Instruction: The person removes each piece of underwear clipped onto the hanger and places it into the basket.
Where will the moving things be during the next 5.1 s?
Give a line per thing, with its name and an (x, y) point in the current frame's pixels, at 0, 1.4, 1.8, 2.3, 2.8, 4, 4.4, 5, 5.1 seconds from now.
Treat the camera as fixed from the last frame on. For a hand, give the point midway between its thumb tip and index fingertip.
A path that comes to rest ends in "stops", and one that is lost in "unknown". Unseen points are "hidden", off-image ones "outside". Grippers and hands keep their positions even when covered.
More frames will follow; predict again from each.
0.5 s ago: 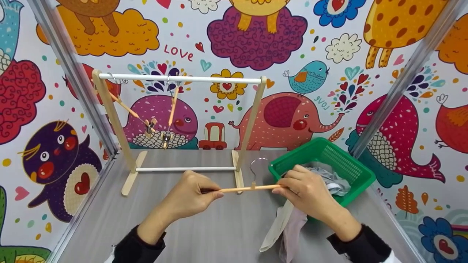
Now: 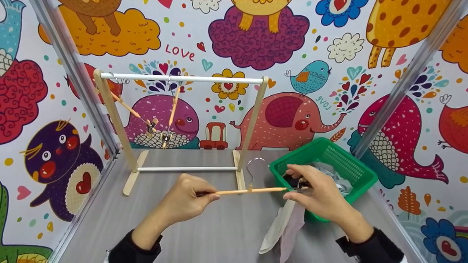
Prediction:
wooden clip hanger with metal hook: (250, 191) (243, 195) (242, 192) (234, 183) (223, 172) (212, 141) (213, 134) (212, 119) (211, 118)
pink and white underwear: (286, 226) (273, 236) (273, 236) (273, 236) (273, 236) (267, 236) (267, 238) (262, 243) (261, 243)
left hand: (220, 200) (210, 205) (208, 204) (202, 201) (196, 195) (195, 168) (198, 158) (200, 143) (200, 140)
right hand: (285, 186) (289, 198) (288, 189) (290, 187) (282, 205) (272, 243) (274, 246) stops

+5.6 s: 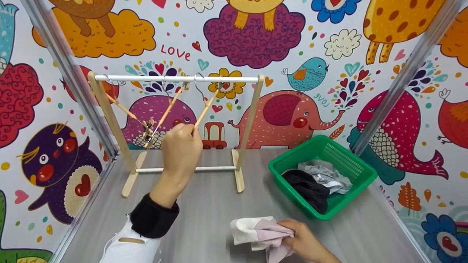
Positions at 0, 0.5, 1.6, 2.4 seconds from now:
pink and white underwear: (264, 235) (269, 227) (288, 200) (309, 176)
left hand: (196, 130) (200, 125) (192, 133) (189, 149)
right hand: (277, 239) (281, 230) (302, 203) (326, 181)

